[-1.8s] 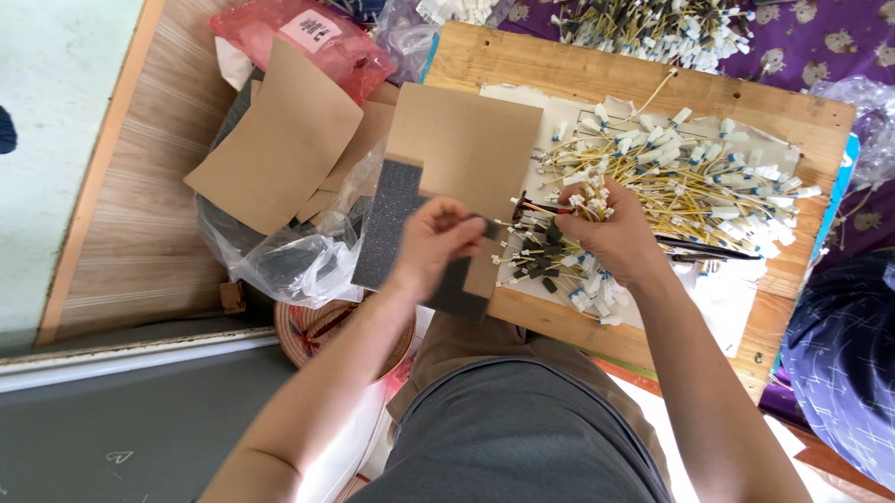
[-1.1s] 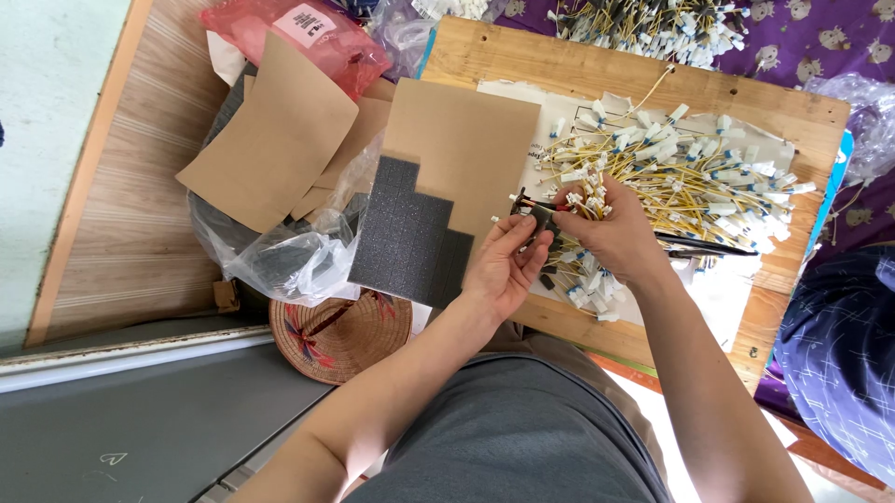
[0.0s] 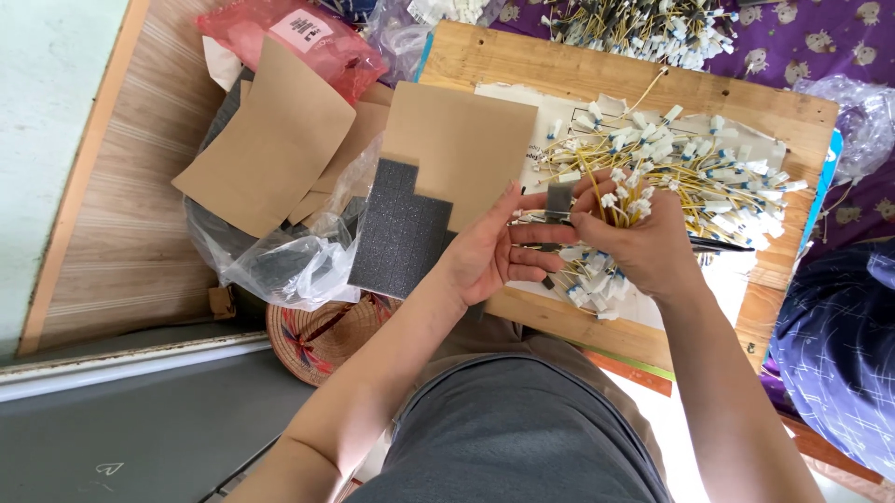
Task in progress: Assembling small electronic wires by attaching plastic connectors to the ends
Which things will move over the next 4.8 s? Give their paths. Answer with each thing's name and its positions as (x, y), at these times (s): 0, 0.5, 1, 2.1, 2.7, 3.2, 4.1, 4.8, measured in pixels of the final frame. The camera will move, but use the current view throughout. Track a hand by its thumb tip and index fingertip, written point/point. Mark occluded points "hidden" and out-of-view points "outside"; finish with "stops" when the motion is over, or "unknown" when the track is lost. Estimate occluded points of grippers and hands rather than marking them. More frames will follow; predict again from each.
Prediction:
bundle of yellow wires with white connectors: (625, 207) (625, 216) (618, 228) (642, 215) (713, 199) (661, 223) (571, 204) (578, 201)
small dark foam square: (558, 203) (548, 215) (547, 225) (500, 184) (506, 173) (506, 166) hidden hidden
yellow wire with white connectors: (551, 214) (537, 214) (534, 228) (525, 191) (535, 177) (532, 174) hidden hidden
left hand: (512, 189)/(557, 199) (545, 224)/(546, 201) (547, 249)/(542, 178) (505, 188)/(501, 173) (473, 165)/(466, 159) (463, 163)/(456, 142) (447, 217)/(455, 186) (461, 214)/(443, 201)
right hand: (565, 219)/(577, 212) (561, 223)/(573, 215) (558, 233)/(564, 224) (625, 174)/(608, 176) (684, 168)/(662, 173) (647, 197)/(619, 204) (557, 217)/(560, 193) (559, 219)/(561, 209)

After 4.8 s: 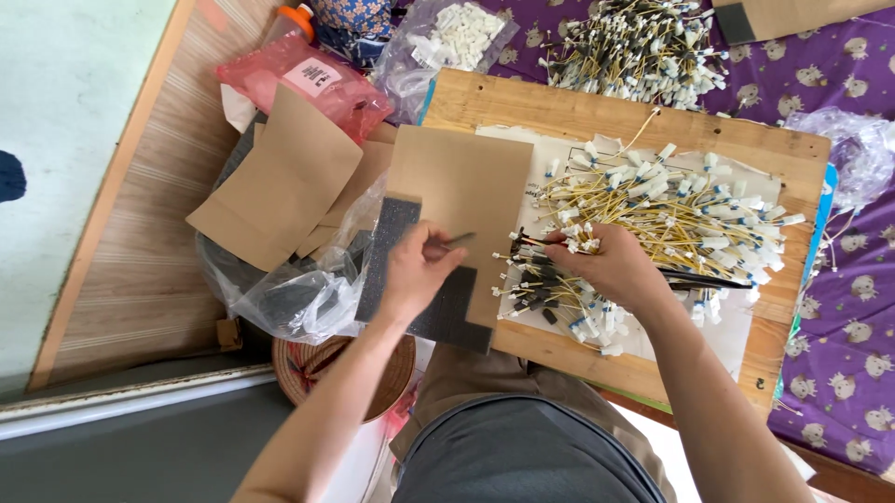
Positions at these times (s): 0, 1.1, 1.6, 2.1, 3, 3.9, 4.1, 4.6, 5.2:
bundle of yellow wires with white connectors: (578, 243) (592, 244) (609, 260) (610, 278) (687, 304) (577, 241) (587, 237) (582, 250) (586, 243)
small dark foam square: (456, 240) (547, 258) (549, 262) (541, 262) (539, 274) hidden hidden hidden hidden
small dark foam square: hidden hidden hidden hidden hidden hidden hidden (408, 208) (456, 233)
yellow wire with white connectors: (534, 240) (538, 246) (539, 264) (531, 265) (559, 277) hidden hidden hidden hidden
yellow wire with white connectors: hidden hidden hidden hidden hidden (519, 242) (525, 241) (540, 246) (538, 243)
left hand: (463, 254)/(445, 242) (539, 262)/(547, 288) (516, 236)/(560, 251) (507, 241)/(526, 230) (544, 279)/(553, 264) (505, 233)/(508, 231) (505, 228)/(508, 226) (419, 232)/(424, 216) (454, 241)/(444, 229)
right hand: (558, 261)/(561, 250) (561, 257)/(566, 245) (569, 273)/(576, 264) (560, 281)/(563, 271) (651, 266)/(630, 270) (533, 255)/(539, 242) (544, 242)/(547, 230) (558, 262)/(558, 249) (554, 266)/(553, 248)

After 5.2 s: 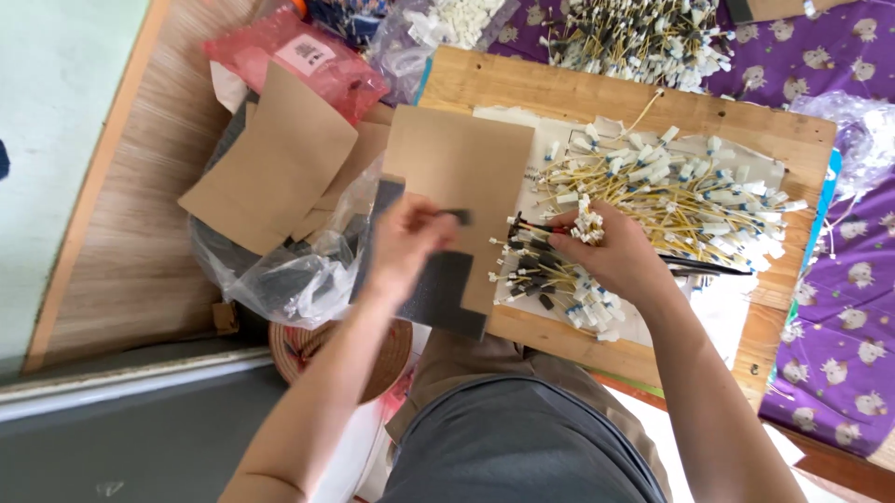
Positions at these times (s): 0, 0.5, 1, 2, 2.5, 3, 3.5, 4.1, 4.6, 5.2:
bundle of yellow wires with white connectors: (586, 226) (590, 227) (588, 230) (631, 261) (609, 259) (583, 286) (603, 271) (626, 300) (647, 295) (588, 272)
small dark foam square: (454, 217) (538, 244) (543, 244) (550, 248) (543, 268) (534, 270) (537, 274) hidden hidden hidden
yellow wire with white connectors: (537, 226) (537, 228) (537, 226) (538, 243) (531, 270) (534, 273) (524, 275) (511, 204) hidden hidden
yellow wire with white connectors: hidden hidden hidden hidden hidden hidden hidden hidden (569, 293) (557, 250)
left hand: (452, 224)/(443, 212) (532, 247)/(529, 249) (543, 237)/(534, 243) (552, 259)/(549, 223) (545, 284)/(550, 216) (539, 262)/(540, 227) (539, 282)/(562, 234) (484, 213)/(494, 192) (548, 283)/(556, 278) (544, 233)/(551, 237)
right hand: (553, 250)/(553, 232) (554, 247)/(554, 228) (556, 256)/(551, 231) (567, 263)/(572, 255) (564, 282)/(569, 271) (544, 282)/(554, 286) (554, 282)/(556, 272) (595, 294)/(574, 256) (618, 279)/(580, 290) (544, 262)/(543, 269)

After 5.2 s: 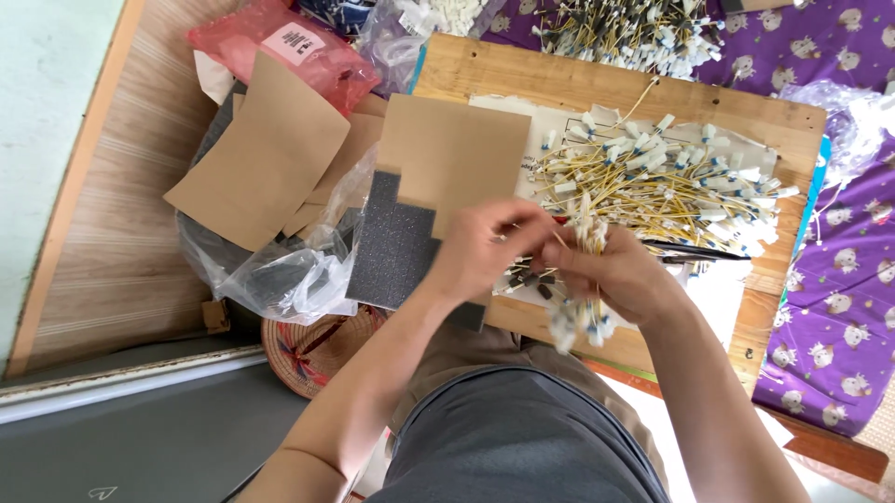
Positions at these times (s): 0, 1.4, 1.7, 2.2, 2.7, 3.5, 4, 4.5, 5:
bundle of yellow wires with white connectors: (589, 258) (591, 214) (588, 214) (583, 215) (609, 223) (615, 231) (602, 250) (654, 245) (599, 214)
small dark foam square: hidden (514, 229) (539, 232) (543, 232) (549, 221) (546, 232) (543, 250) hidden hidden
yellow wire with white connectors: (558, 238) (539, 213) (538, 216) (538, 215) (539, 230) (534, 236) (532, 246) (553, 241) hidden
left hand: (546, 220)/(552, 224) (506, 240)/(495, 210) (527, 239)/(524, 238) (540, 218)/(530, 227) (508, 194)/(557, 217) (542, 258)/(536, 181) (546, 257)/(549, 206) (535, 244)/(544, 228) (512, 198)/(510, 195)
right hand: (545, 250)/(543, 256) (561, 233)/(561, 210) (557, 232)/(559, 212) (558, 234)/(558, 217) (568, 234)/(574, 233) (566, 245)/(567, 237) (550, 255)/(551, 254) (619, 218)/(591, 216) (549, 215)/(551, 204)

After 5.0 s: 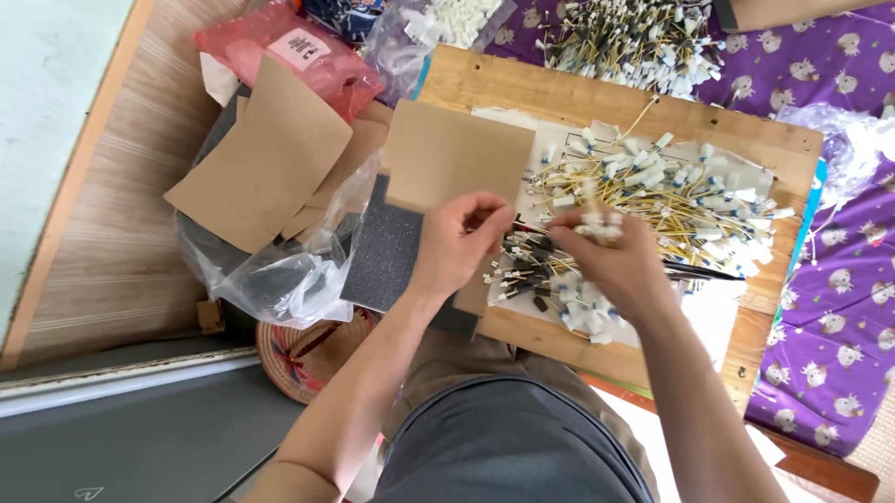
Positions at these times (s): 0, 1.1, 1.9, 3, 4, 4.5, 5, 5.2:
bundle of yellow wires with white connectors: (598, 232) (576, 232) (584, 230) (601, 226) (611, 263) (601, 293) (634, 290) (593, 288)
small dark foam square: hidden (382, 193) (533, 250) (543, 234) (544, 258) (530, 272) hidden hidden
yellow wire with white connectors: (529, 226) (536, 228) (535, 226) (533, 244) (529, 261) (548, 279) (562, 263) hidden
left hand: (513, 213)/(510, 210) (381, 205)/(382, 189) (520, 265)/(513, 261) (523, 248)/(551, 271) (545, 290)/(530, 196) (536, 276)/(539, 235) (547, 259)/(544, 242) (565, 251)/(568, 237)
right hand: (549, 232)/(551, 221) (551, 245)/(553, 232) (555, 241)/(557, 225) (558, 229)/(565, 227) (562, 269)/(568, 266) (565, 259)/(546, 268) (601, 274)/(573, 250) (555, 278)/(557, 301)

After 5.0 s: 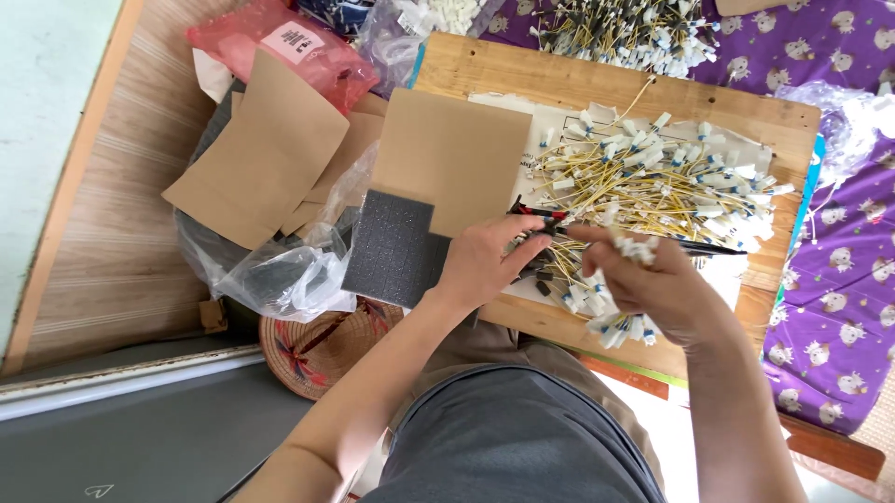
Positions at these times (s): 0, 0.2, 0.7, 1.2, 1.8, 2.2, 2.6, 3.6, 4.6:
bundle of yellow wires with white connectors: (632, 268) (592, 268) (576, 205) (537, 209) (577, 207) (575, 206) (576, 207) (609, 209) (599, 238)
small dark foam square: hidden hidden hidden hidden (465, 249) (533, 229) (535, 225) (547, 224) (541, 242)
yellow wire with white connectors: hidden (563, 228) (520, 206) (526, 208) (533, 209) (531, 211) (531, 210) (540, 227) (526, 241)
left hand: (545, 242)/(541, 226) (563, 230)/(565, 216) (504, 192)/(505, 195) (459, 266)/(469, 240) (480, 259)/(454, 249) (523, 238)/(516, 230) (527, 233)/(524, 233) (518, 208)/(543, 213) (543, 249)/(553, 195)
right hand: (599, 253)/(570, 232) (554, 260)/(556, 283) (528, 211)/(536, 203) (528, 222)/(537, 206) (548, 230)/(546, 211) (546, 225)/(545, 204) (548, 229)/(548, 207) (561, 227)/(569, 219) (552, 248)/(552, 243)

